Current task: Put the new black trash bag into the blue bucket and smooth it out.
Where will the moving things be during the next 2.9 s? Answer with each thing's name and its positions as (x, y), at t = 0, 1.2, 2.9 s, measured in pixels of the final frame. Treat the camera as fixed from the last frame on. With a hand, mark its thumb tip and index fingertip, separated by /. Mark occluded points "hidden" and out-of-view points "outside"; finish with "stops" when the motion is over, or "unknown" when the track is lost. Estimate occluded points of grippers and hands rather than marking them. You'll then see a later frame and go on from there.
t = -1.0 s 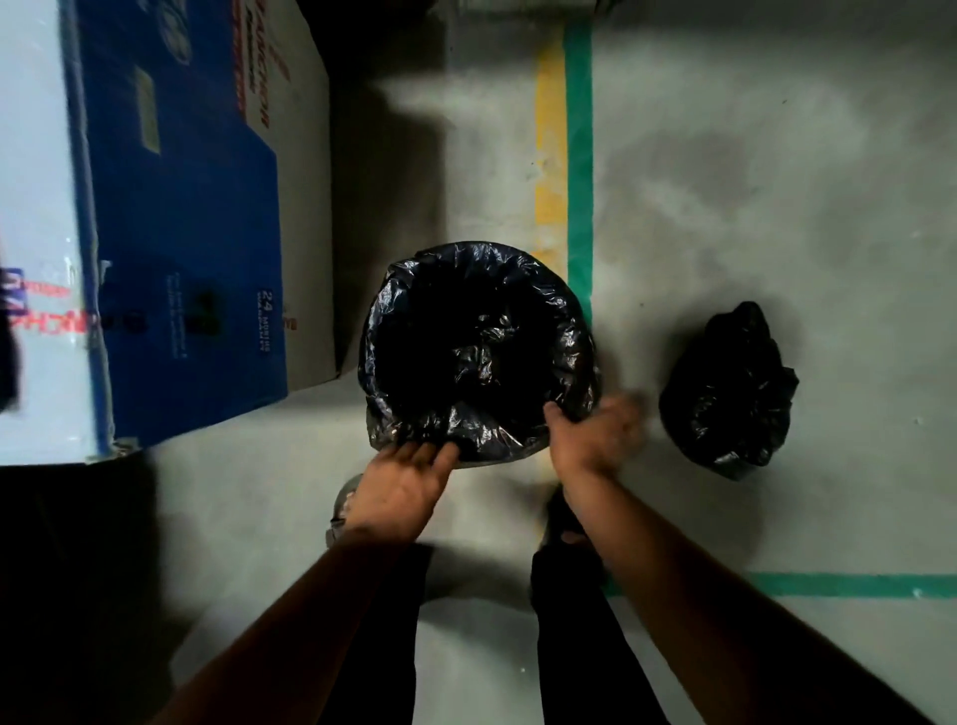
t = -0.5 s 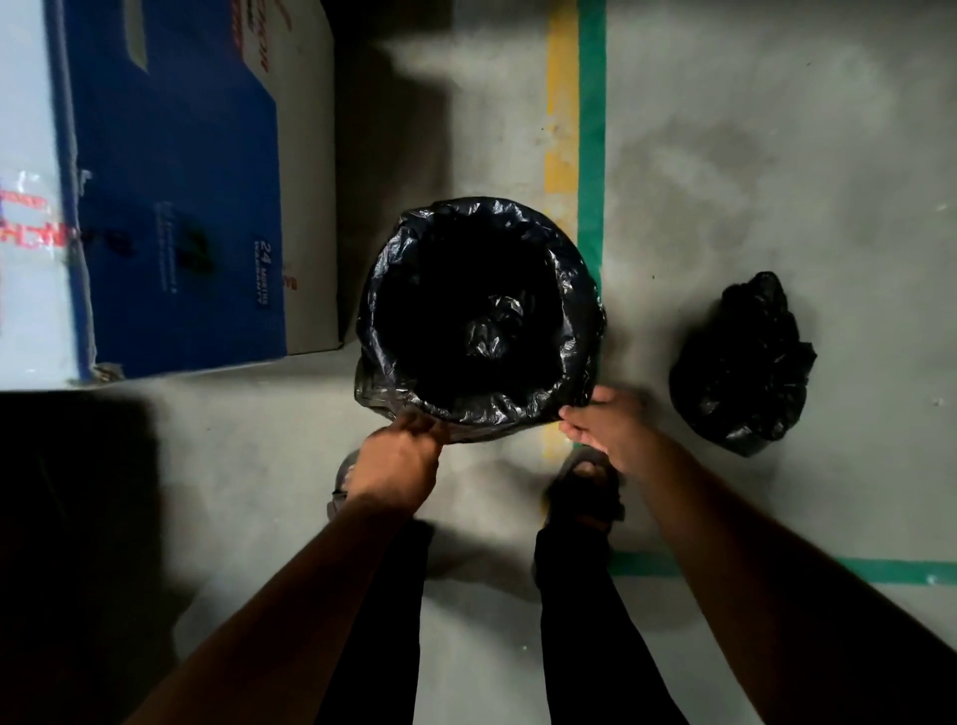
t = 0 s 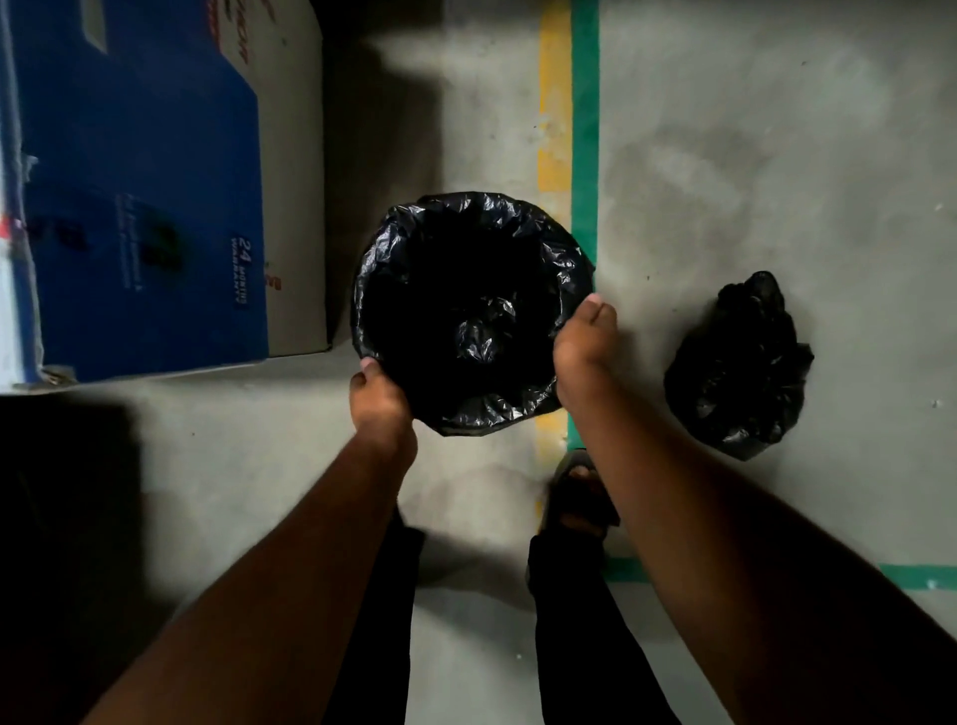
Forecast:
left hand: (367, 356)/(389, 358) (452, 347)/(468, 301) (387, 334)/(404, 332)
right hand: (606, 296)/(592, 309) (478, 347)/(481, 313) (598, 342)/(573, 364)

